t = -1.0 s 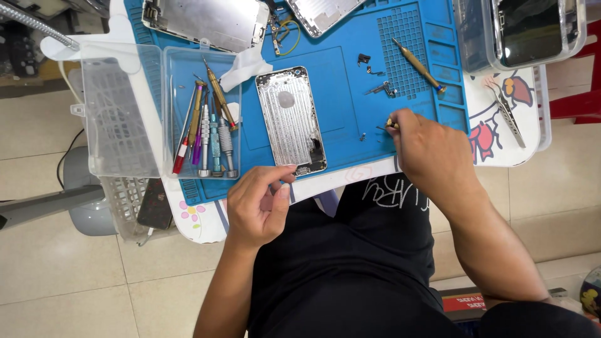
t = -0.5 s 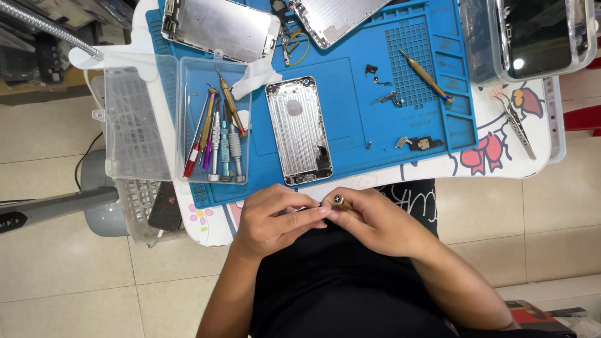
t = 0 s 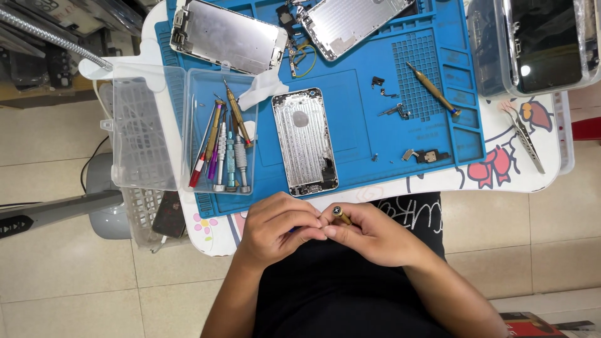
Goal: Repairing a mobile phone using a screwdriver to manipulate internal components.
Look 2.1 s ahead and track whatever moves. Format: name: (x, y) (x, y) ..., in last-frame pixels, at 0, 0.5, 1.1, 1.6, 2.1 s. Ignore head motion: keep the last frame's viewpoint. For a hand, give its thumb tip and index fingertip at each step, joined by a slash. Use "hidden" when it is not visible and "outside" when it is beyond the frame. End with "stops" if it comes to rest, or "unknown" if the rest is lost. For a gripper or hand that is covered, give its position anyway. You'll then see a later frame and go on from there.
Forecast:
gold precision screwdriver: (341, 216) (350, 206) (337, 179) (333, 177) (329, 177)
left hand: (328, 240)/(318, 225) (321, 211)/(311, 209) (293, 192)/(298, 185) (301, 197)/(303, 184) (305, 202)/(309, 185)
right hand: (328, 230)/(321, 230) (330, 212)/(328, 207) (325, 187)/(331, 185) (321, 185)/(329, 183) (321, 185)/(326, 178)

